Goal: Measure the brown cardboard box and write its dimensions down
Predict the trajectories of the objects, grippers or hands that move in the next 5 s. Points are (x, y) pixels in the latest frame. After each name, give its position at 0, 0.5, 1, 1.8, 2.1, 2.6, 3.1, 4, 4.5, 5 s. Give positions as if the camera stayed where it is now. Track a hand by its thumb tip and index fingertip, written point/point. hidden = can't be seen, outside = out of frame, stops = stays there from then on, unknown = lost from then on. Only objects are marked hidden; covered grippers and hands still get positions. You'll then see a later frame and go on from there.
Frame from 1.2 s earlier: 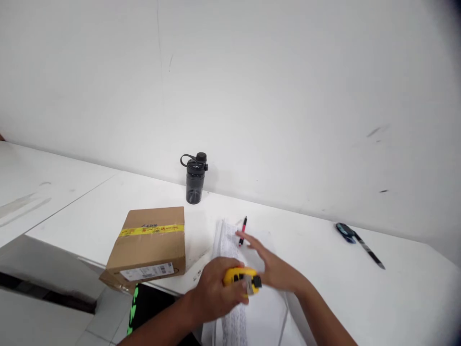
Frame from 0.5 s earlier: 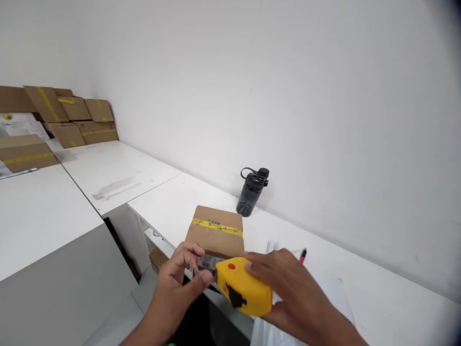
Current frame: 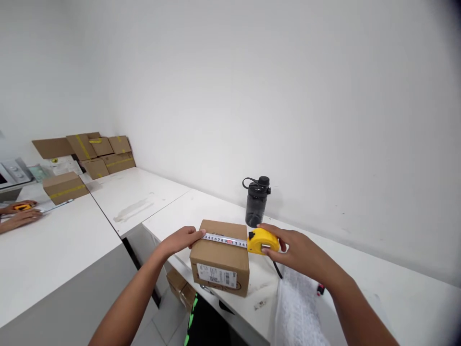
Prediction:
brown cardboard box with yellow tape and white labels: (221, 256) (221, 256) (221, 256) (227, 258) (223, 244) (254, 277) (256, 273) (255, 264) stops
yellow tape measure: (263, 242) (261, 249) (229, 277) (266, 232) (272, 223) (245, 240) (264, 248) (320, 261) (312, 258) (312, 259)
left hand: (206, 231)/(194, 241) (208, 212)/(200, 224) (236, 222)/(228, 227) (250, 229)/(247, 235) (225, 263)/(220, 228) (240, 288)/(231, 258) (239, 289)/(228, 256) (244, 275)/(236, 238) stops
right hand: (270, 246)/(261, 227) (261, 259)/(255, 235) (216, 285)/(220, 254) (271, 241)/(259, 228) (274, 226)/(274, 203) (247, 248)/(242, 223) (262, 257)/(255, 234) (323, 272)/(320, 248) (314, 270)/(311, 246) (313, 271)/(309, 246)

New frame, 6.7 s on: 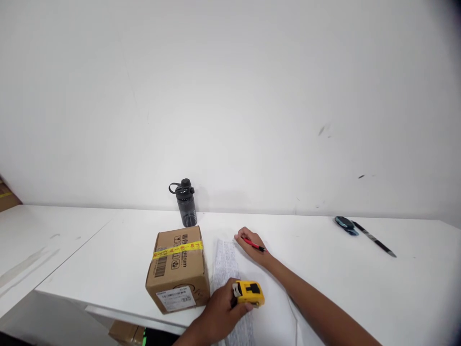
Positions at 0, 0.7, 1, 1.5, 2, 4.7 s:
red and black pen: (252, 243) (250, 241) (251, 241) (253, 241) (252, 241) (261, 249)
left hand: (251, 305)/(248, 293) (254, 314)/(251, 292) (253, 306)/(248, 293) (244, 292)/(241, 281) (246, 301)/(243, 278) unknown
right hand: (240, 234)/(238, 238) (237, 238)/(240, 248) (239, 237)/(241, 248) (239, 236)/(243, 248) (240, 236)/(243, 248) (249, 237)/(247, 238)

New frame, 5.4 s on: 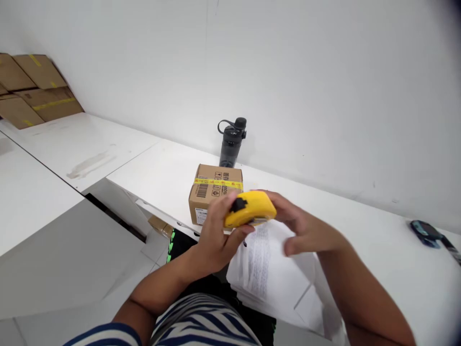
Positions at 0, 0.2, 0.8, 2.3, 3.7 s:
brown cardboard box with yellow tape and white labels: (215, 192) (215, 192) (215, 192) (215, 192) (191, 204)
yellow tape measure: (250, 208) (231, 183) (270, 163) (222, 208) (174, 179)
red and black pen: (280, 207) (275, 207) (263, 206) stops
left hand: (250, 231)/(235, 196) (213, 193)/(213, 179) (184, 164)/(178, 177) (218, 154)/(214, 165) (171, 196)/(167, 182)
right hand: (284, 245)/(253, 193) (233, 197)/(234, 174) (271, 178)/(272, 146) (210, 216)/(221, 189) (170, 188)/(163, 168)

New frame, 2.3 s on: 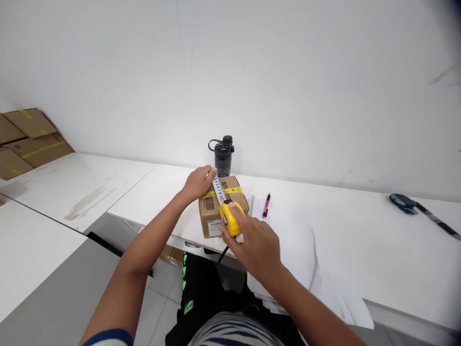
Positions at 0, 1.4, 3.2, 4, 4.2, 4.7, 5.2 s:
brown cardboard box with yellow tape and white labels: (220, 205) (202, 220) (202, 205) (201, 195) (201, 194) stops
yellow tape measure: (231, 217) (182, 200) hidden (239, 207) stops
red and black pen: (267, 206) (267, 206) (267, 206) (267, 206) (268, 204) (295, 200) (294, 195)
left hand: (217, 170)/(215, 180) (181, 216)/(174, 203) (183, 207)/(181, 198) (184, 197)/(181, 189) stops
right hand: (224, 226)/(229, 198) (181, 208)/(171, 191) unknown

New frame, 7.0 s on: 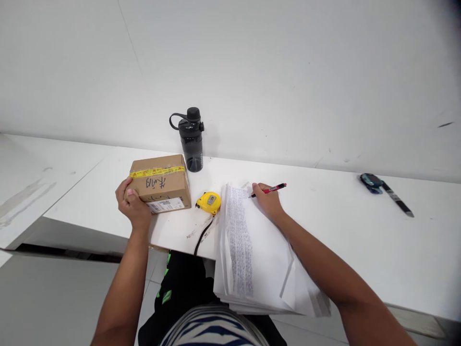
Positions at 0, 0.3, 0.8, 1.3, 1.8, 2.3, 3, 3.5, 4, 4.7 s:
brown cardboard box with yellow tape and white labels: (161, 184) (161, 188) (155, 204) (148, 231) (154, 241) (169, 246) (170, 235) (169, 243) (174, 240) (179, 238)
yellow tape measure: (209, 202) (209, 202) (209, 202) (209, 207) (202, 171) (156, 199) (228, 205) (161, 189) (215, 204) (214, 258)
red and black pen: (269, 190) (268, 191) (245, 207) (239, 220) stops
left hand: (129, 191)/(131, 179) (127, 189)/(132, 179) (125, 192)/(134, 182) (127, 215)/(132, 201) (140, 220)/(134, 203) (147, 218)/(147, 203) (146, 215)/(148, 200) (146, 216)/(120, 209) unknown
right hand: (253, 185)/(254, 196) (253, 185)/(253, 198) (246, 193)/(239, 189) (204, 218)/(211, 202) (192, 187)/(205, 163) (151, 218)/(151, 189) (218, 228)/(225, 200) (158, 207)/(159, 179) (204, 217)/(220, 191) (197, 274)/(215, 253)

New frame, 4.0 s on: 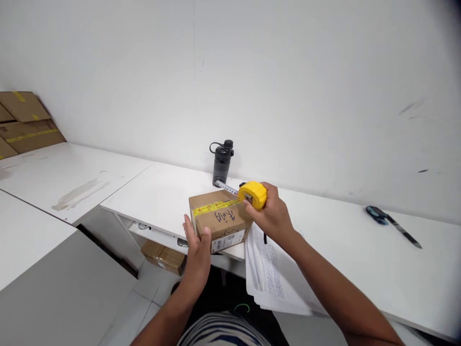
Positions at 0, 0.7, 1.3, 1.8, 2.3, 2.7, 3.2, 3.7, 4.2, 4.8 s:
brown cardboard box with yellow tape and white labels: (218, 219) (220, 220) (222, 219) (217, 220) (201, 228) (200, 227) (208, 225) (207, 225) (207, 224) (214, 200)
yellow tape measure: (252, 195) (248, 236) (251, 240) (270, 232) (250, 212) (247, 215) (260, 239) (251, 232) (250, 224) (322, 236)
right hand: (245, 202)/(256, 186) (240, 239)/(253, 225) (241, 241)/(254, 227) (255, 233)/(280, 223) (245, 219)/(253, 200) (241, 225)/(247, 206) (250, 248)/(260, 223) (242, 239)/(251, 217) (242, 230)/(250, 207) (298, 239)/(328, 223)

